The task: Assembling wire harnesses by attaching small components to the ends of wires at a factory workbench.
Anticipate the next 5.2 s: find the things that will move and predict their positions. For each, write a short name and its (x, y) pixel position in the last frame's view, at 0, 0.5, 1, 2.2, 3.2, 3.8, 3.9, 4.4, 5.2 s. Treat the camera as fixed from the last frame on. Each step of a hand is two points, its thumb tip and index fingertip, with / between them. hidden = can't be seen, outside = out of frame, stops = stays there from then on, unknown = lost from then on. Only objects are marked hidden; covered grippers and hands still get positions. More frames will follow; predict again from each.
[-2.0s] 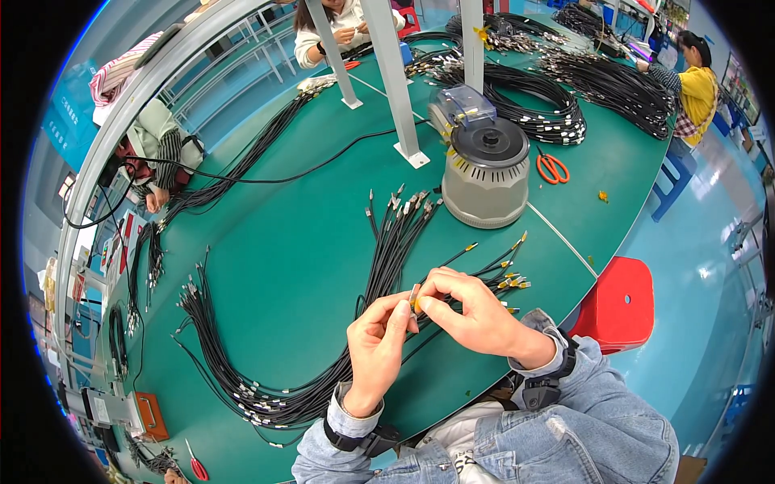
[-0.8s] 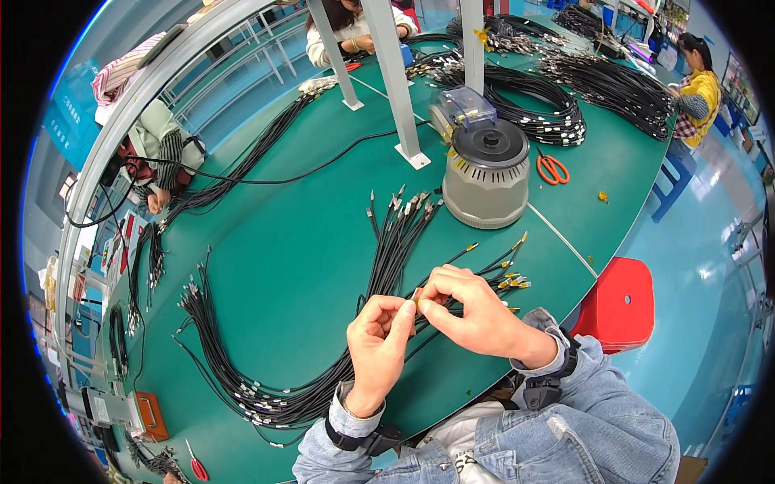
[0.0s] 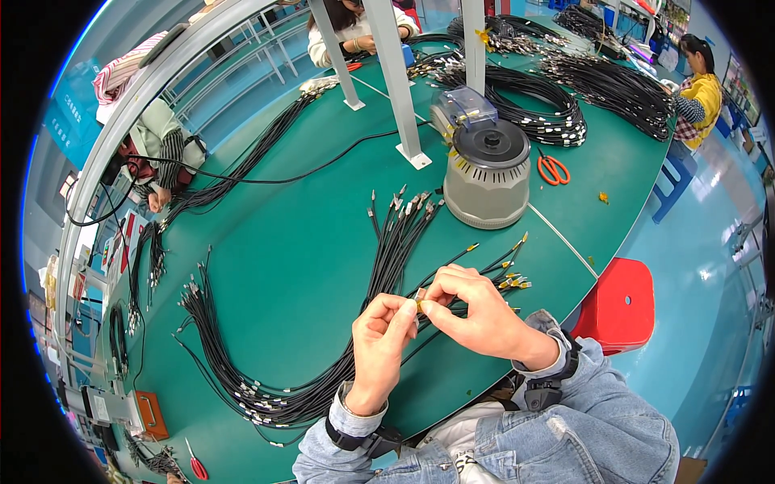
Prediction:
right hand: (428, 309)/(435, 309) (431, 310)/(438, 309) (431, 310)/(437, 307) (433, 308)/(438, 307) (431, 311)/(426, 293) (429, 302)/(429, 306) (429, 303)/(430, 305) (425, 306)/(425, 307) (424, 306)/(423, 307)

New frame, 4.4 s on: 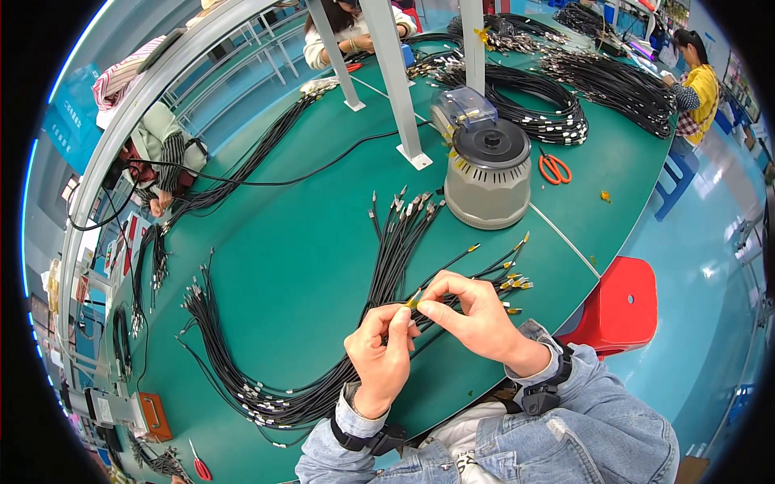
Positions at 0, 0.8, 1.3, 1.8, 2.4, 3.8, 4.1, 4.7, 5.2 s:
black cable with metal USB plug: (412, 304) (411, 304) (411, 307) (423, 311) (453, 289) hidden hidden hidden hidden
black cable with metal USB plug: hidden hidden hidden hidden hidden (403, 263) (418, 222) (298, 213) (343, 252)
small piece of yellow tape: (413, 304) (412, 303) (412, 304) (427, 297) (464, 281) hidden hidden hidden hidden
left hand: (403, 309)/(406, 313) (401, 309)/(413, 317) (399, 303)/(415, 325) (412, 309)/(429, 318) (409, 324)/(399, 295) (405, 294)/(397, 289) (400, 255)/(406, 256) (321, 200)/(340, 190) (337, 262)/(354, 257)
right hand: (425, 309)/(424, 310) (424, 309)/(423, 310) (418, 302)/(414, 299) (433, 293)/(427, 300) (484, 278)/(480, 279) (443, 342)/(426, 314) (442, 341)/(427, 312) (442, 336)/(429, 311) (470, 175)/(455, 182)

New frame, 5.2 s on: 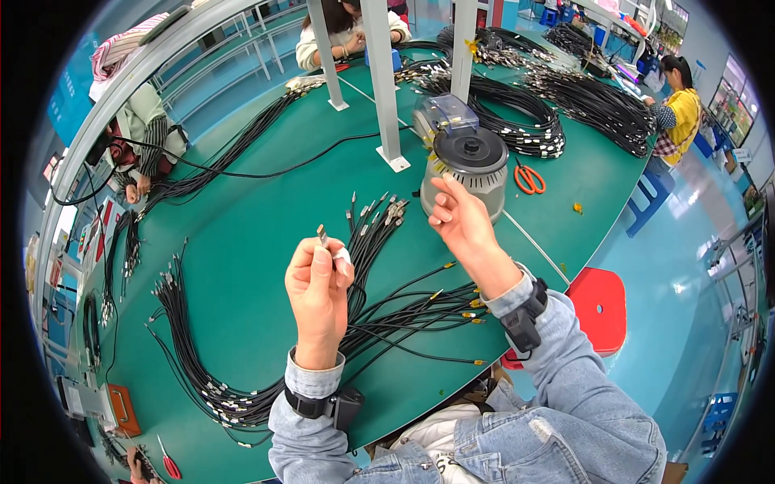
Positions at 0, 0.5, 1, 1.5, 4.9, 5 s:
black cable with metal USB plug: (323, 241) (324, 247) (320, 247) (318, 246) (368, 304) (368, 304)
small piece of yellow tape: hidden (432, 161) (443, 167) (442, 167) (369, 301) (369, 302)
left hand: (317, 250)/(334, 247) (318, 256)/(327, 249) (314, 255)/(326, 250) (310, 251)/(324, 248) (360, 306)/(367, 307) (358, 306)/(366, 310)
right hand: (449, 177)/(434, 184) (439, 161)/(433, 170) (453, 171)/(447, 179) (445, 162)/(442, 170) (376, 307)/(385, 308) (377, 308)/(385, 308)

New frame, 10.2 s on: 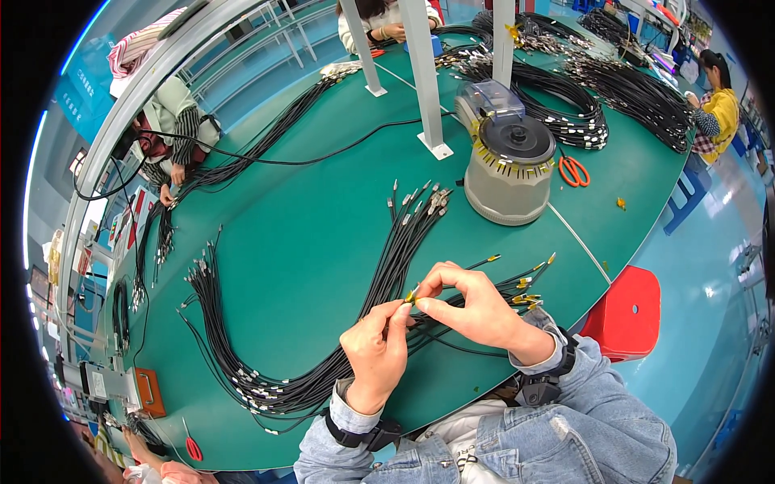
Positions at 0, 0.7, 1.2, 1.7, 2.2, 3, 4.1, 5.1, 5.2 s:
black cable with metal USB plug: (409, 299) (411, 299) (404, 295) (406, 295) (408, 296) (408, 302) (523, 270) (515, 253) (515, 253)
black cable with metal USB plug: hidden hidden hidden hidden hidden hidden hidden (408, 243) (438, 180)
small piece of yellow tape: (411, 298) (412, 297) (405, 293) (408, 293) (409, 293) (409, 296) (529, 263) (518, 249) (518, 249)
left hand: (402, 306)/(402, 306) (403, 302)/(407, 309) (395, 301)/(410, 314) (396, 301)/(412, 314) (395, 300)/(414, 316) (395, 300)/(414, 324) (407, 317)/(398, 299) (392, 281)/(388, 270) (396, 280)/(392, 270)
right hand: (422, 305)/(423, 300) (424, 302)/(428, 299) (425, 292)/(427, 287) (418, 300)/(421, 302) (420, 297)/(418, 302) (419, 291)/(411, 295) (531, 281)/(530, 270) (466, 326)/(453, 312) (465, 328)/(452, 313)

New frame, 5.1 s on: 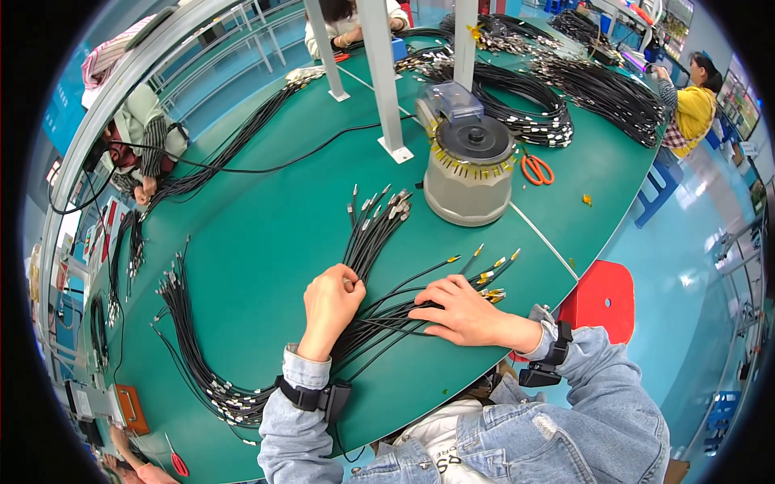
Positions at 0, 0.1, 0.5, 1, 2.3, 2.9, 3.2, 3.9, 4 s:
black cable with metal USB plug: (369, 248) (398, 183) (432, 198) (420, 257) (423, 276) stops
small piece of yellow tape: hidden hidden hidden (510, 133) (423, 280) stops
left hand: (356, 287)/(351, 275) (359, 285)/(355, 275) (419, 223)/(426, 223) (415, 264)/(424, 269) (417, 289)/(425, 282) (419, 290)/(426, 284) unknown
right hand: (431, 329)/(417, 315) (431, 331)/(416, 316) (441, 322)/(433, 305) (514, 127)/(515, 132) (429, 286)/(433, 285) stops

